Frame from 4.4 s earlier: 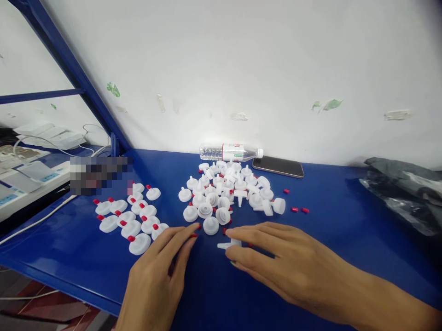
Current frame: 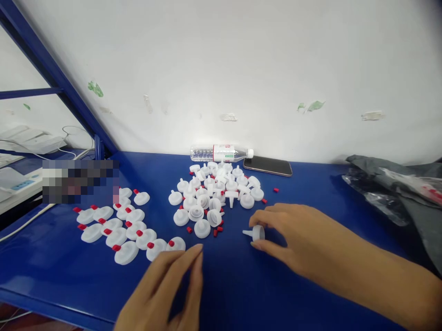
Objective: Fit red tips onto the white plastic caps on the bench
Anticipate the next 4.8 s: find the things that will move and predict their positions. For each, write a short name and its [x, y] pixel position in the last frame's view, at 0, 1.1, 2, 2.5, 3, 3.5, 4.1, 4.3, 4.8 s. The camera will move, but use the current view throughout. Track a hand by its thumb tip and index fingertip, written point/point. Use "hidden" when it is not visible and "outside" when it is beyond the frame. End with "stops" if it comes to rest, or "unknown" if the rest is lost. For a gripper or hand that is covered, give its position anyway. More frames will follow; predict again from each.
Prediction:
white plastic nozzle cap: [177, 246] [177, 246] [177, 246] [177, 246] [177, 246] [172, 236] hidden hidden hidden
white plastic nozzle cap: [257, 234] [246, 250] [225, 272] [156, 255] [135, 231] [130, 232] hidden hidden hidden
small red tip: [171, 244] [171, 244] [171, 244] [171, 244] [171, 244] [167, 231] hidden hidden hidden
small red tip: hidden [227, 253] hidden hidden [126, 225] [122, 226] hidden hidden hidden
left hand: [193, 260]/[196, 242] [216, 255]/[234, 248] unknown
right hand: [258, 239]/[252, 231] [247, 261]/[236, 248] [223, 289]/[213, 244] [234, 246]/[220, 239] [232, 263]/[216, 274] [230, 264]/[217, 276] [232, 262]/[217, 274] [235, 253]/[220, 260] [237, 248]/[223, 257]

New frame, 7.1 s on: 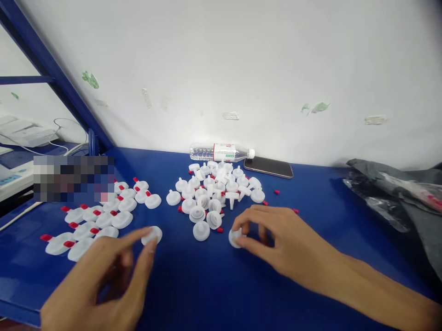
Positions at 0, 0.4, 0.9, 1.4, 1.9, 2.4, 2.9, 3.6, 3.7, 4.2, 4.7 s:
white plastic nozzle cap: [235, 238] [238, 252] [235, 263] [237, 265] [237, 269] [166, 240] [147, 227] stops
white plastic nozzle cap: [201, 231] [201, 231] [201, 231] [201, 231] [201, 231] [201, 231] [201, 231] [240, 251] [246, 247] [248, 248] [249, 260]
small red tip: hidden hidden [219, 251] [227, 258] [235, 264] [183, 240] [139, 221] stops
right hand: [239, 236]/[235, 232] [245, 263]/[237, 251] [239, 276]/[232, 263] [238, 278]/[231, 265] [238, 278]/[229, 265] [237, 281]/[222, 253] [237, 263]/[222, 253] [233, 260]/[235, 253] [237, 256]/[242, 249] [241, 259]/[248, 248] [239, 270]/[251, 261]

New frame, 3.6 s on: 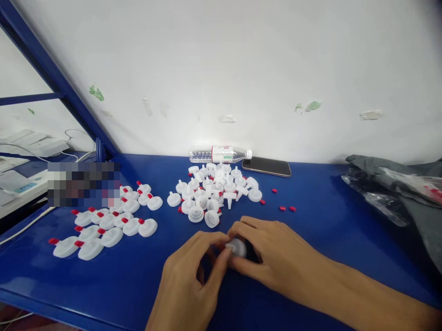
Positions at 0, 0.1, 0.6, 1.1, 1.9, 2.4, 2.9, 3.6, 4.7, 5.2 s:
white plastic nozzle cap: [237, 248] [243, 245] [245, 245] [246, 256] [221, 237] [232, 228] [228, 228] [224, 253] [165, 245] [163, 246]
white plastic nozzle cap: [255, 195] [255, 195] [255, 195] [255, 195] [255, 195] [255, 195] [255, 195] [255, 195] [246, 231] [248, 229]
small red tip: hidden hidden hidden hidden [199, 249] [202, 247] [207, 245] [215, 246] [160, 239] [158, 241]
left hand: [224, 251]/[230, 243] [223, 244]/[228, 231] [215, 236]/[222, 233] [233, 255]/[248, 250] [199, 254]/[204, 243] [212, 252]/[215, 242] [208, 248]/[212, 240] [213, 250]/[214, 244] [165, 242]/[158, 230] [236, 251]/[227, 221]
right hand: [230, 257]/[231, 250] [234, 252]/[239, 246] [238, 256]/[244, 245] [236, 266]/[247, 257] [231, 270]/[224, 226] [221, 249]/[222, 227] [222, 251]/[216, 225] [209, 296]/[203, 255] [246, 228]/[249, 227] [263, 200]/[264, 202]

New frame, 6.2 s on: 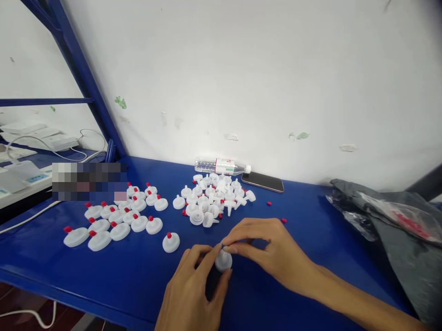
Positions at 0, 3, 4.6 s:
white plastic nozzle cap: [223, 260] [167, 234] [167, 234]
white plastic nozzle cap: [250, 196] [213, 256] [220, 262]
small red tip: [224, 246] [165, 228] [165, 228]
small red tip: [284, 220] hidden [221, 257]
left hand: [222, 264]/[224, 247] [217, 261]/[214, 241] [237, 295]/[246, 275]
right hand: [224, 250]/[217, 248] [289, 213]/[289, 220] [247, 212]/[242, 209]

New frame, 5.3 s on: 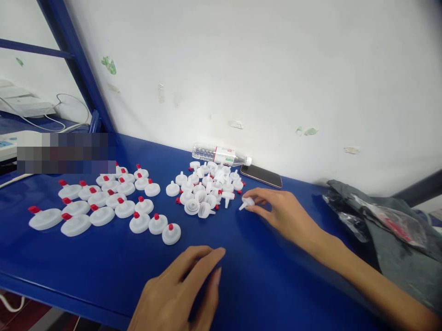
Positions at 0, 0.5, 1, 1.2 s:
white plastic nozzle cap: [247, 202] [218, 257] stops
left hand: [213, 270]/[225, 250] [220, 270]/[225, 244] [218, 266]/[219, 239] [219, 264]/[215, 233]
right hand: [248, 207]/[243, 200] [261, 217]/[258, 205] unknown

